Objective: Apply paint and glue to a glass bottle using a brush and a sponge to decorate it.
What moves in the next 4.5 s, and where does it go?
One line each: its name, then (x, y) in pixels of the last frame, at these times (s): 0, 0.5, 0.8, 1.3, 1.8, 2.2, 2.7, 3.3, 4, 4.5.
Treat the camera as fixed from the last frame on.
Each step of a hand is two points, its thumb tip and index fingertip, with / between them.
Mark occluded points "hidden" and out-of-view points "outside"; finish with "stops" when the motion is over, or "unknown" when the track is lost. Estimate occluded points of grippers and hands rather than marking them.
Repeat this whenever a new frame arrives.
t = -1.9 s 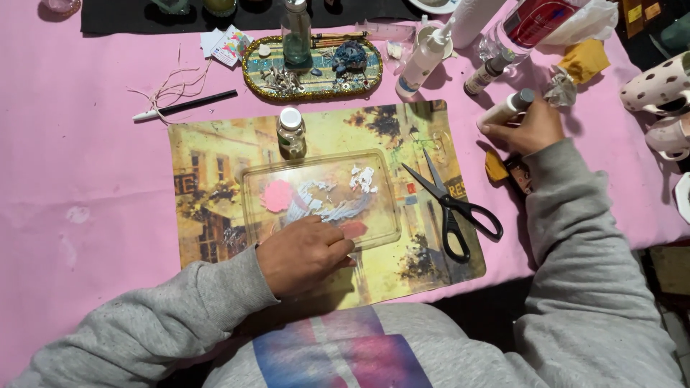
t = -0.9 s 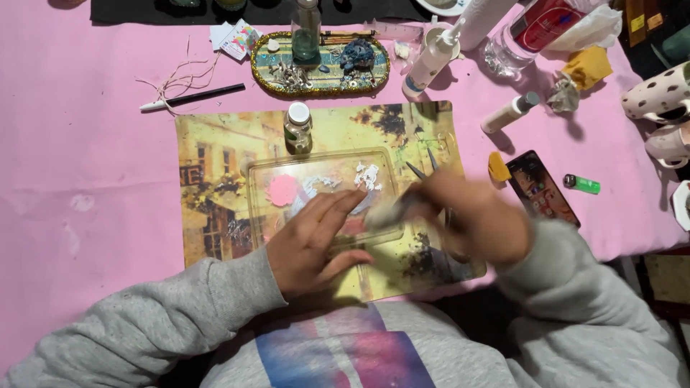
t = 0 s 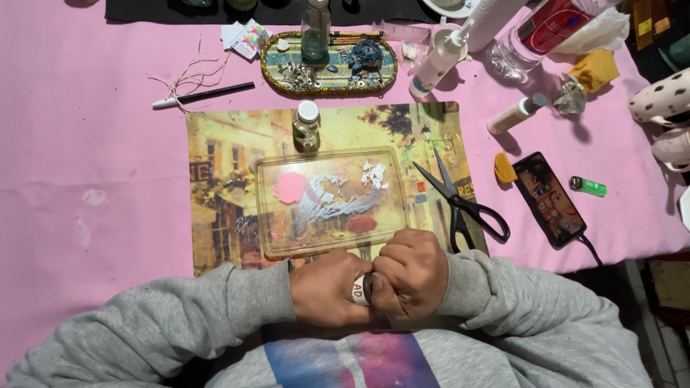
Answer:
small brown paint bottle with white label: (363, 289) (358, 274) (359, 286) (347, 254) (345, 261) (346, 260) (337, 232) (326, 223) (145, 109) outside
gray bottle cap: hidden hidden hidden (367, 250) (366, 257) (373, 251) (404, 207) (450, 145) (454, 142) (458, 138)
black pen with white cap: (203, 95) (203, 95) (203, 95) (203, 95) (203, 95) (203, 95) (203, 95) (203, 95) (198, 107) (79, 46)
left hand: (374, 310)/(365, 294) (361, 280)/(351, 259) (369, 311)/(363, 299) (359, 266)/(365, 238) (369, 288)/(373, 269) (362, 287)/(371, 265) (366, 256)/(350, 245) (326, 233)/(325, 213) (161, 117)/(145, 105) (12, 55)/(24, 69)
right hand: (376, 277)/(395, 278) (363, 246)/(377, 262) (373, 265)/(386, 273) (365, 251)/(361, 230) (376, 270)/(366, 245) (387, 264)/(375, 255) (423, 206)/(407, 193) (447, 148)/(456, 138) (453, 150)/(458, 135) (423, 173)/(420, 156)

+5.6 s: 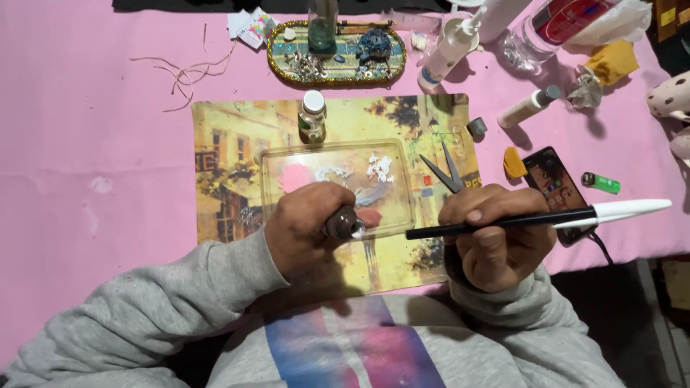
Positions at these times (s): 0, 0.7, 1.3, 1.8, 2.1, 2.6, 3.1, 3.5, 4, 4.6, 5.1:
small brown paint bottle with white label: (340, 224) (337, 219) (341, 218) (341, 216) (341, 218) (341, 215) (343, 214) (343, 211) (356, 260) (359, 267) (359, 266)
black pen with white cap: (539, 219) (480, 230) (471, 258) (438, 290) (435, 294) (470, 265) (454, 235) (484, 188) (443, 143) (432, 157) (435, 157)
left hand: (363, 224)/(350, 209) (365, 224)/(345, 199) (362, 217)/(337, 204) (359, 211)/(337, 201) (364, 216)/(335, 206) (344, 213)/(336, 201) (356, 209)/(338, 198) (334, 218)/(334, 196) (363, 277)/(357, 248) (356, 267)/(366, 242) (361, 284)/(365, 241)
right hand: (494, 232)/(488, 212) (445, 233)/(450, 215) (421, 250)/(425, 236) (388, 262)/(393, 248) (391, 264)/(397, 252) (422, 256)/(426, 243) (402, 228)/(412, 218) (425, 205)/(435, 200) (428, 145)/(427, 145) (426, 155)/(424, 157) (427, 156)/(425, 160)

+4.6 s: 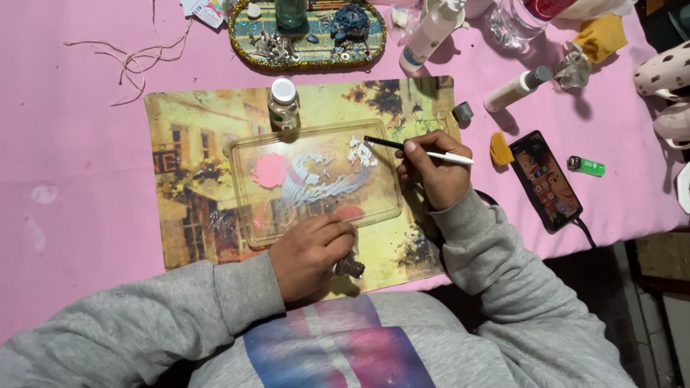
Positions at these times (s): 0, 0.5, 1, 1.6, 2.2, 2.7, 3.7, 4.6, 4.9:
left hand: (342, 265)/(352, 239) (347, 282)/(350, 239) stops
right hand: (411, 144)/(409, 147) (412, 145)/(411, 150) (412, 142)/(412, 146) (397, 147)/(397, 150) (406, 142)/(405, 145) (406, 143)/(405, 145) (395, 150)/(396, 150) (412, 142)/(412, 146) (413, 140)/(413, 143)

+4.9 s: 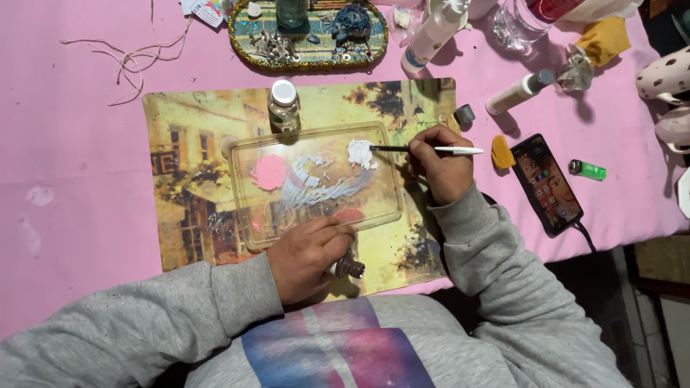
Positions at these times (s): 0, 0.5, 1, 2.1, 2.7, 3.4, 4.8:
black pen with white cap: (426, 149) (425, 149) (413, 148) (408, 166) (412, 155) (402, 153) (420, 149)
left hand: (351, 286)/(350, 242) (353, 294)/(350, 242) (353, 294)/(351, 241) (339, 272)/(350, 240) (332, 269)/(351, 241) (332, 266)/(350, 241) (340, 273)/(350, 241)
right hand: (412, 142)/(413, 146) (412, 143)/(411, 147) (403, 146)/(403, 147) (418, 156)/(421, 164) (420, 158)/(417, 150) (411, 152)/(411, 144) (425, 146)/(425, 140)

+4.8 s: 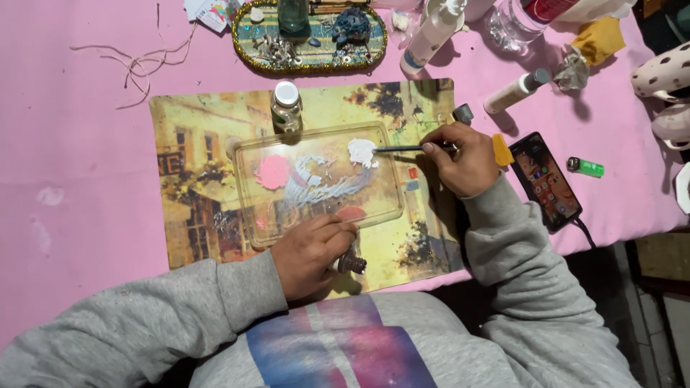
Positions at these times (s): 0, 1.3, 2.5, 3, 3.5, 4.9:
black pen with white cap: (420, 148) (417, 146) (408, 151) (410, 151) (415, 158) (406, 144)
right hand: (426, 145)/(426, 139) (417, 147)/(416, 141) (412, 144)/(413, 141) (413, 155)/(417, 148) (419, 159)/(420, 153) (406, 146)/(407, 142)

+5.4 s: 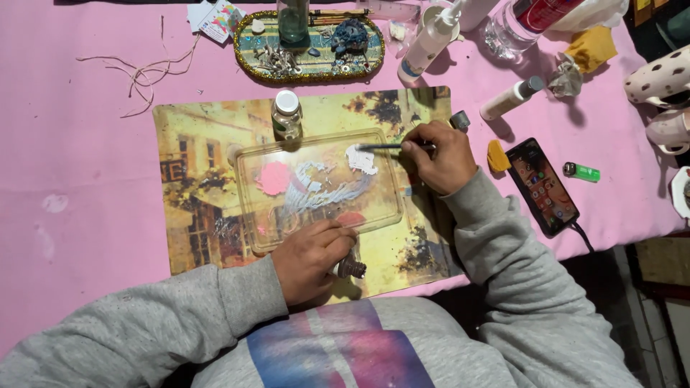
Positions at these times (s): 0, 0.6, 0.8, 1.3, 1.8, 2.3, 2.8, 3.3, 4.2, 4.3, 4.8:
black pen with white cap: (403, 145) (394, 152) (405, 149) (415, 151) (415, 148) (414, 151) (417, 148) (417, 145) (408, 142) (403, 153) (407, 154)
right hand: (405, 149)/(406, 145) (398, 146)/(399, 144) (409, 147)/(411, 144) (418, 149)/(421, 144) (416, 148)/(418, 145) (415, 152)/(418, 147) (420, 149)/(423, 143) (415, 147)/(417, 142) (411, 144)/(413, 138) (409, 152)/(410, 145) (415, 148)/(415, 143)

